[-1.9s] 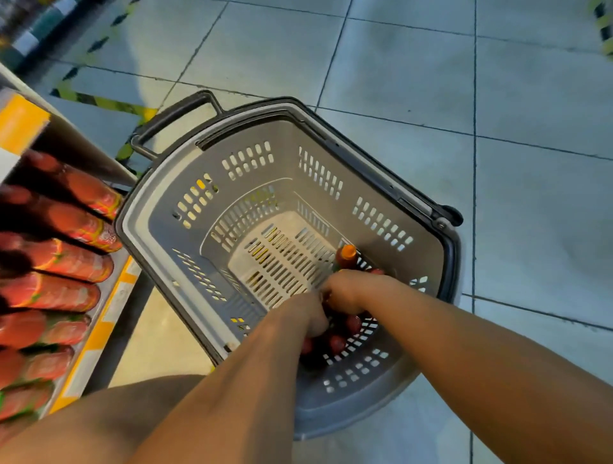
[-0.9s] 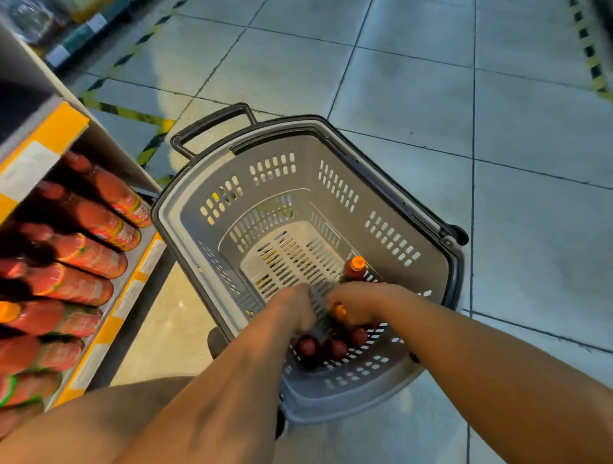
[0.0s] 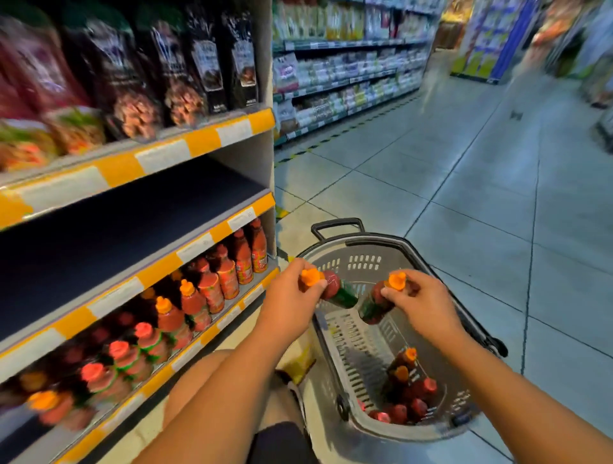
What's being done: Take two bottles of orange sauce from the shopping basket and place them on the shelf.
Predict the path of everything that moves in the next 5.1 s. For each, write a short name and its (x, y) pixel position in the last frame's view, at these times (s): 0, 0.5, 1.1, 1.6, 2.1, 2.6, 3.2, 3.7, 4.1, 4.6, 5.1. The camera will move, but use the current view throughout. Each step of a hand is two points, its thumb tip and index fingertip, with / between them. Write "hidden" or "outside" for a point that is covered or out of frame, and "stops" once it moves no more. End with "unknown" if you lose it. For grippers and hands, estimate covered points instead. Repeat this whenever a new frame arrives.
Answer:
orange-capped sauce bottle with green label: (330, 288) (27, 383) outside outside outside outside outside outside outside outside outside
orange-capped sauce bottle with green label: (380, 299) (221, 301) outside outside outside outside outside outside outside outside outside
left hand: (324, 279)/(318, 274) (93, 312)/(94, 306) outside outside outside outside outside outside outside outside outside
right hand: (383, 290)/(387, 284) (280, 238)/(298, 251) (70, 318)/(128, 319) (72, 358)/(95, 356) (50, 387)/(65, 375) (6, 423)/(16, 417) outside/(6, 429) outside outside/(3, 419) (8, 413)/(11, 408) (12, 408)/(9, 409)

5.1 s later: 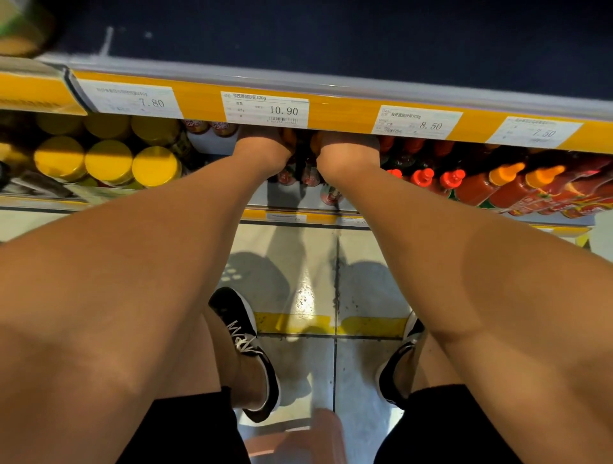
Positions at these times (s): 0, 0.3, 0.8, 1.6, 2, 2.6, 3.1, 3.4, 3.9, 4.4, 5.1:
orange-capped sauce bottle with green label: (311, 167) (320, 178) stops
left hand: (288, 139)/(281, 121) (286, 156)/(276, 166) (311, 196)/(307, 151) unknown
right hand: (329, 152)/(325, 150) (334, 172)/(336, 167) (361, 220)/(369, 157) unknown

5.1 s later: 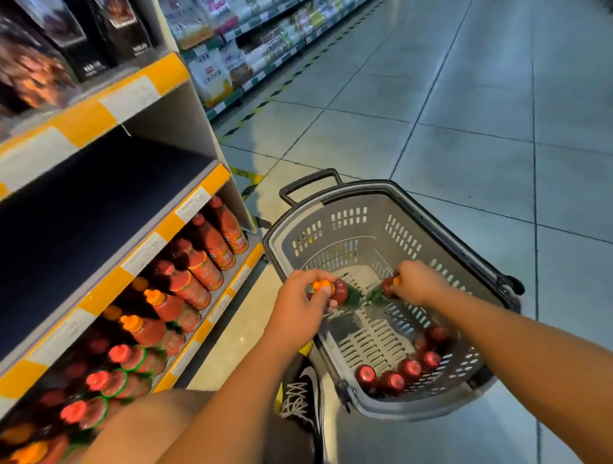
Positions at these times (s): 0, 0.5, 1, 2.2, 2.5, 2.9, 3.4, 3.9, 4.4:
orange-capped sauce bottle with green label: (340, 293) (248, 294) outside outside outside outside outside outside outside
orange-capped sauce bottle with green label: (385, 290) (355, 250) (79, 343) outside outside outside outside outside outside
left hand: (324, 287)/(338, 284) (236, 296)/(226, 273) unknown
right hand: (392, 288)/(398, 288) (345, 235)/(367, 236) outside outside outside outside outside outside outside

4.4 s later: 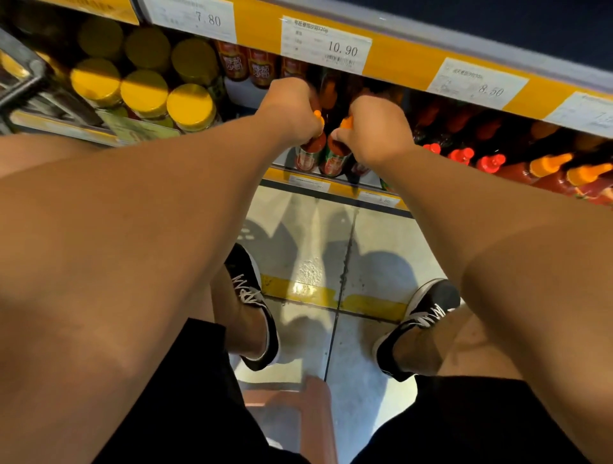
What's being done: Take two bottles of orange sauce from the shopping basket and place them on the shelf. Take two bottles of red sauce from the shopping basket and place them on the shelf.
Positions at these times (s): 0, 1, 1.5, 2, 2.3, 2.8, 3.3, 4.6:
orange-capped sauce bottle with green label: (309, 148) (313, 150) (315, 149) (315, 150) (315, 150) (320, 163) stops
orange-capped sauce bottle with green label: (358, 169) (358, 169) (369, 155) (369, 159) (369, 159) (375, 167) stops
left hand: (317, 121)/(308, 124) (323, 128)/(318, 126) (324, 127)/(320, 126) (326, 128)/(322, 127) (325, 127)/(320, 127) (338, 123)/(334, 95) (598, 140)/outside outside
right hand: (334, 131)/(356, 130) (386, 113)/(382, 122) (379, 135)/(391, 140) (379, 144)/(388, 143) (381, 142)/(390, 145) (392, 146)/(410, 119) outside outside

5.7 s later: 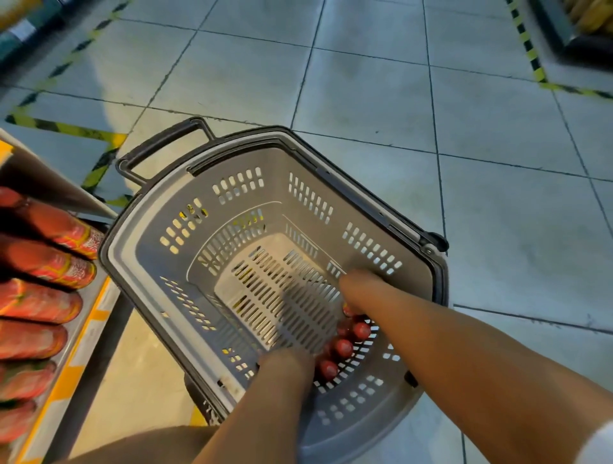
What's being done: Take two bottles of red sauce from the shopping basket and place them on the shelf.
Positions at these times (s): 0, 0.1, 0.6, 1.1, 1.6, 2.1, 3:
red-capped red sauce bottle: hidden hidden (300, 321) (108, 408) hidden hidden hidden
red-capped red sauce bottle: (351, 308) (351, 308) (329, 290) (260, 290) hidden hidden hidden
left hand: (302, 383)/(301, 364) (302, 389)/(296, 367) (294, 315)/(299, 313) (109, 386)/(106, 377) unknown
right hand: (353, 303)/(354, 295) (353, 305)/(354, 295) (327, 285)/(333, 276) (256, 265)/(263, 265) unknown

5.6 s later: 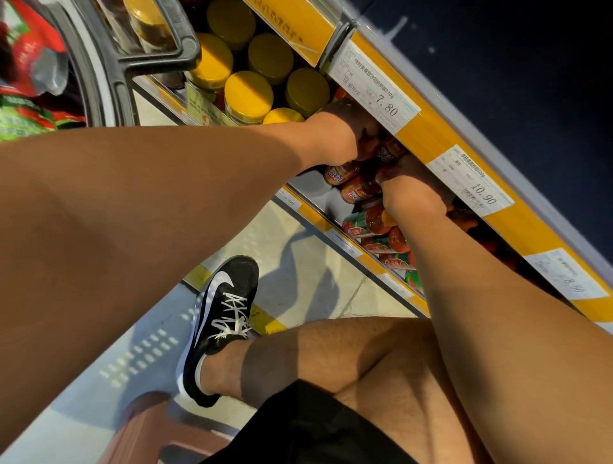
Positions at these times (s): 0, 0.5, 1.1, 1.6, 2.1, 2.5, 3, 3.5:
red-capped red sauce bottle: hidden (347, 170) (360, 181) hidden hidden hidden hidden hidden
red-capped red sauce bottle: (365, 187) (365, 187) (378, 204) hidden hidden hidden hidden hidden
right hand: (391, 185)/(389, 190) (386, 175)/(384, 190) (358, 232)/(385, 178) outside unknown

